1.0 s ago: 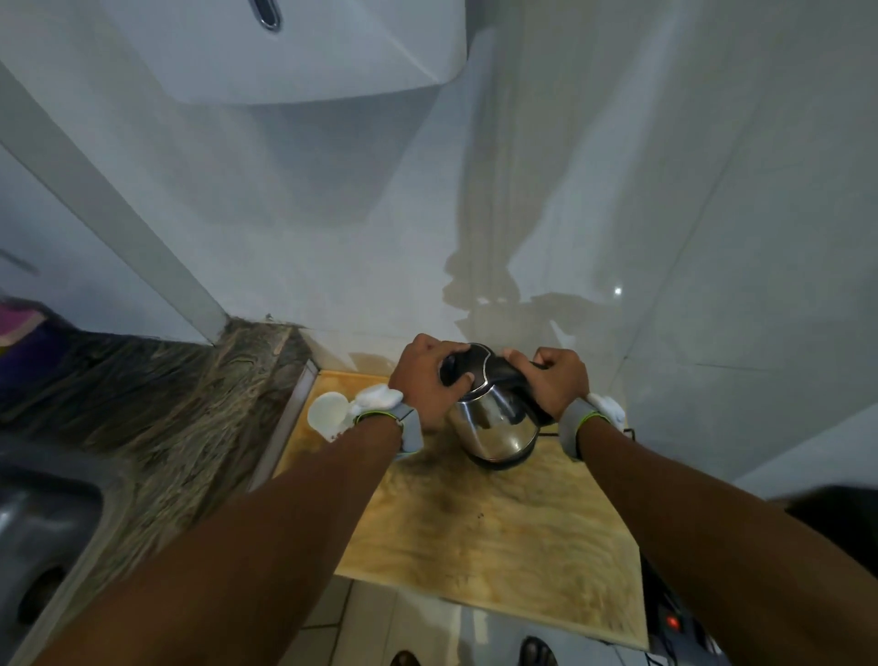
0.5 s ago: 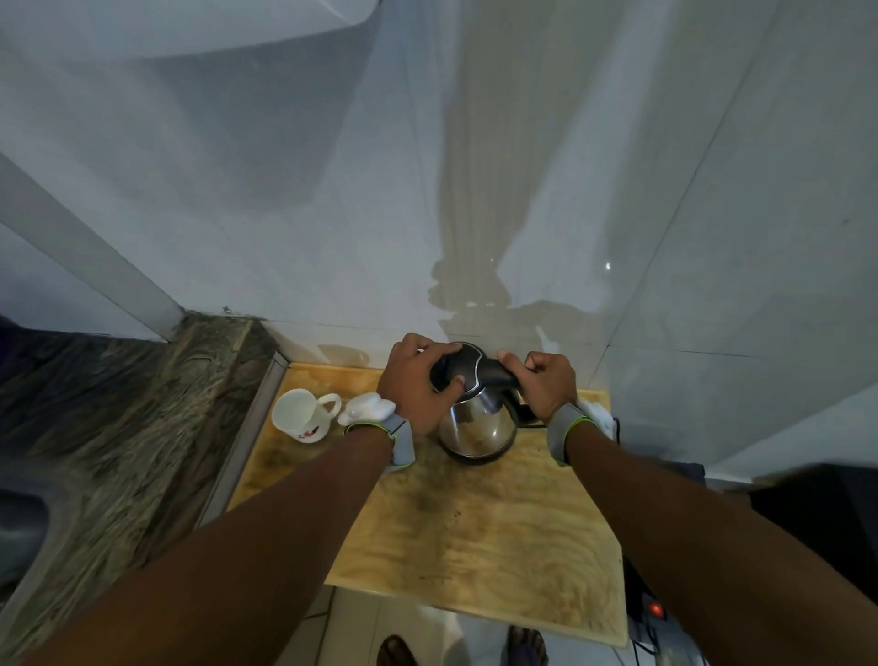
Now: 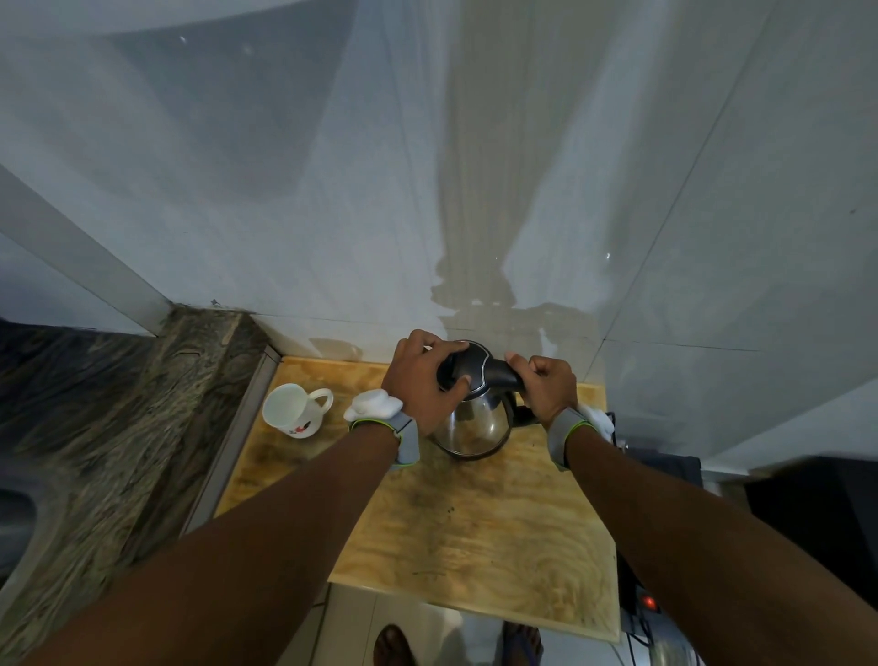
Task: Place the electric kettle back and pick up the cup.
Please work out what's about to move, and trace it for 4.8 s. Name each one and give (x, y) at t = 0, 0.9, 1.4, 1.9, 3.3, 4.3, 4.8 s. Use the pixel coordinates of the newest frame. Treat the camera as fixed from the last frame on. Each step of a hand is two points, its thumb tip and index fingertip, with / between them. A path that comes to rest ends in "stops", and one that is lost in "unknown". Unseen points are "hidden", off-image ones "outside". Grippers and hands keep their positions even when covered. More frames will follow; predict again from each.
white cup: (292, 411) (292, 411) (292, 411) (292, 411) (303, 412) (375, 487) (381, 507)
left hand: (465, 379)/(464, 344) (438, 360)/(432, 324) (332, 357)/(322, 322) (265, 393)/(248, 363) (305, 433)/(291, 392) (374, 514)/(363, 451) (380, 541)/(369, 473)
right hand: (508, 355)/(526, 389) (487, 328)/(499, 339) (357, 321)/(373, 316) (291, 370)/(292, 355) (330, 405)/(330, 403) (407, 487)/(407, 480) (412, 509)/(412, 502)

